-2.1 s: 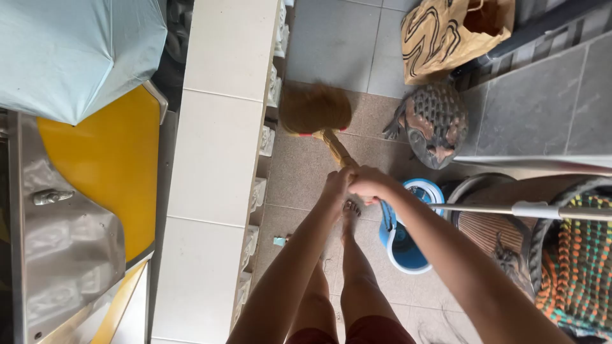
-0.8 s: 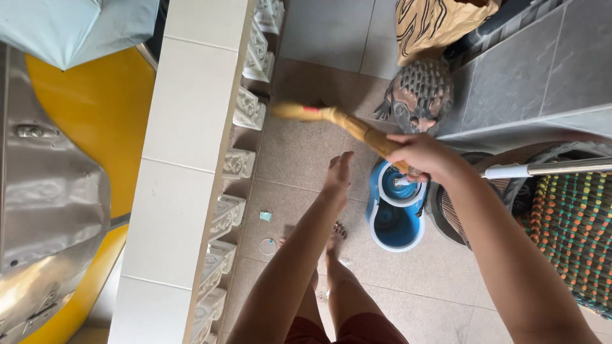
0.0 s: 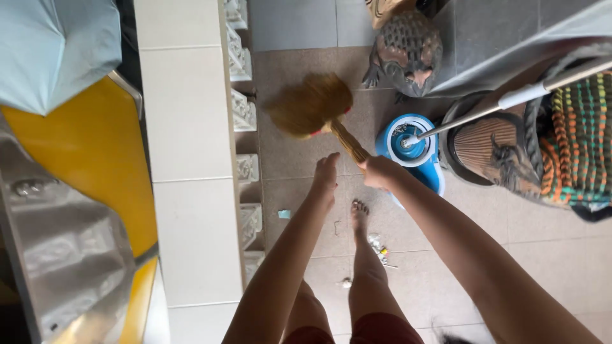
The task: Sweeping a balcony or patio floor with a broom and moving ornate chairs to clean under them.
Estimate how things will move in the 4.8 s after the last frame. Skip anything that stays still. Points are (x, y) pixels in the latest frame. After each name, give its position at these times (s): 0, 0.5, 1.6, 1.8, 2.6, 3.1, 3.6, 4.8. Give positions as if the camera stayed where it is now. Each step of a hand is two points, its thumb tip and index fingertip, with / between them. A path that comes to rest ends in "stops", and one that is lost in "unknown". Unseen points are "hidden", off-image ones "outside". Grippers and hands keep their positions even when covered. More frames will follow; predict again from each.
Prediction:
straw broom: (332, 124) (324, 124) (417, 163) (472, 139) (385, 178) (418, 108) outside (339, 23)
left hand: (337, 155)/(332, 158) (336, 187)/(335, 187) (402, 237)/(392, 222) (412, 242)/(401, 221) (415, 243)/(422, 247) (417, 214)/(420, 214) (397, 81)/(391, 91) (328, 74)/(327, 85)
right hand: (374, 184)/(358, 164) (361, 202)/(371, 178) (430, 315)/(446, 266) (448, 285)/(465, 240) (425, 336)/(426, 279) (422, 271)/(435, 222) (399, 75)/(408, 56) (345, 55)/(349, 55)

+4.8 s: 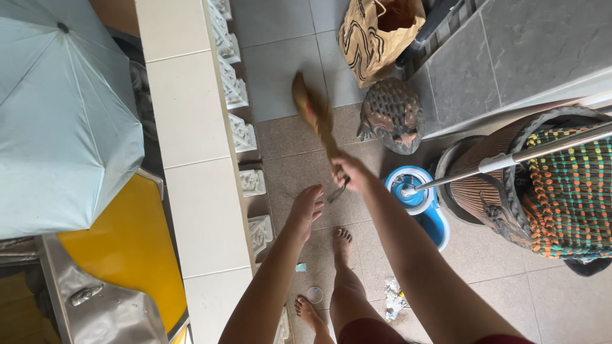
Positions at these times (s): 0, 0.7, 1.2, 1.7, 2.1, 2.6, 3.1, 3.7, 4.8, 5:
straw broom: (324, 132) (306, 232) (333, 285) (372, 256) (358, 286) outside outside outside outside outside
left hand: (319, 187)/(320, 187) (324, 284)/(326, 277) (350, 312)/(348, 300) (406, 305)/(404, 291) (398, 325)/(401, 317) outside outside outside/(483, 337) outside outside
right hand: (332, 160)/(336, 152) (336, 288)/(326, 265) (383, 329)/(379, 301) (405, 292)/(399, 272) (392, 307)/(388, 306) outside outside outside outside outside

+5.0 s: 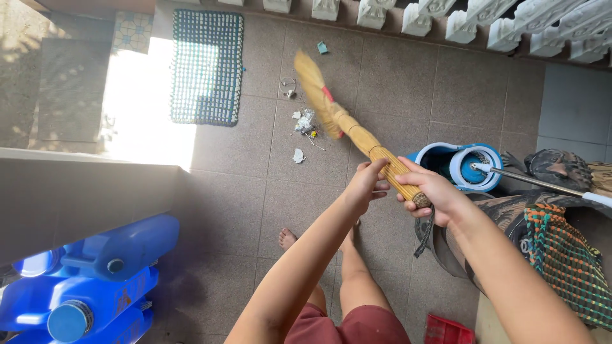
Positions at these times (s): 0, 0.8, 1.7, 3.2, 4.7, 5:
straw broom: (341, 118) (338, 113) (274, 82) (334, 97) (335, 176) (360, 191)
left hand: (384, 159)/(376, 163) (358, 159)/(357, 162) (290, 106)/(298, 113) (355, 156)/(357, 160) (314, 234)/(314, 231) (338, 232)/(342, 228)
right hand: (400, 176)/(401, 156) (372, 152)/(370, 131) (297, 100)/(294, 105) (406, 167)/(389, 157) (358, 200)/(344, 201) (369, 237)/(373, 221)

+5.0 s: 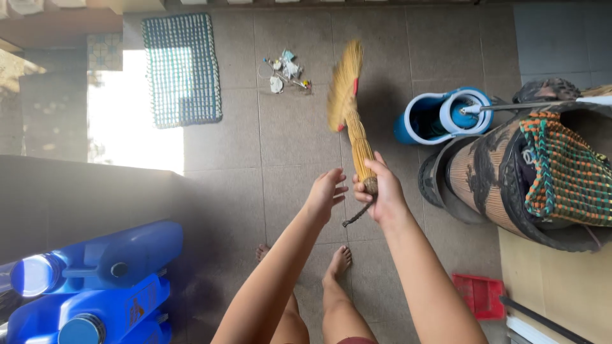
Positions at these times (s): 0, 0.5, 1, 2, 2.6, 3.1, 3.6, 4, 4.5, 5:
straw broom: (351, 115) (362, 137) (380, 125) (526, 319) outside (586, 332) (540, 301) (527, 297) (565, 311) (552, 308)
left hand: (338, 170)/(342, 170) (383, 180)/(379, 182) (461, 190)/(478, 140) outside outside outside outside outside outside outside
right hand: (368, 156)/(371, 147) (425, 198)/(421, 180) (596, 192)/(545, 205) outside outside outside outside outside outside outside

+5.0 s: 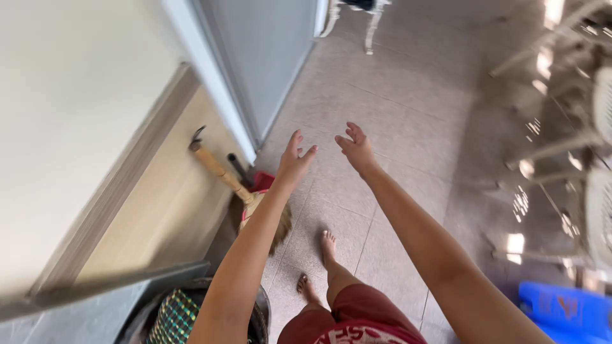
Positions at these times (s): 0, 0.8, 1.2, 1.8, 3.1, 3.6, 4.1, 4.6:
ornate white metal chair: (602, 205) (602, 205) (602, 205) (602, 205) (603, 225) (602, 223) (610, 228) (602, 225)
left hand: (318, 146)/(299, 131) (589, 186)/(574, 157) outside outside outside outside outside outside
right hand: (337, 136)/(349, 121) (607, 208)/outside outside outside outside outside outside outside

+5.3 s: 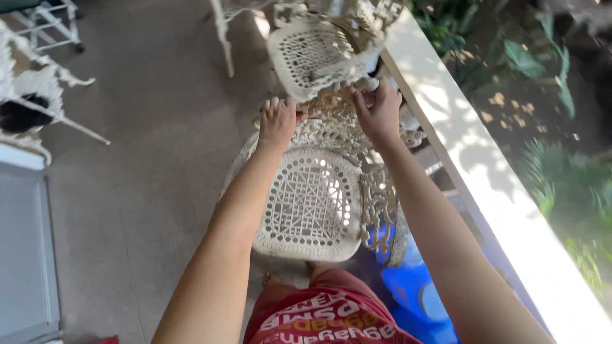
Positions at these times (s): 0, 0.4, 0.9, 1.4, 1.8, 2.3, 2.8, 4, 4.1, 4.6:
ornate white metal chair: (308, 203) (290, 216) (253, 235) (196, 273) (164, 276) (147, 267) (144, 272) (157, 285) stops
left hand: (306, 116)/(290, 108) (250, 138)/(231, 138) (176, 194)/(157, 200) (71, 293)/(58, 314) (40, 318)/(33, 338) outside outside outside outside outside
right hand: (349, 94)/(367, 92) (270, 104)/(294, 101) (163, 159)/(192, 142) (10, 276)/(42, 239) outside outside outside outside outside outside

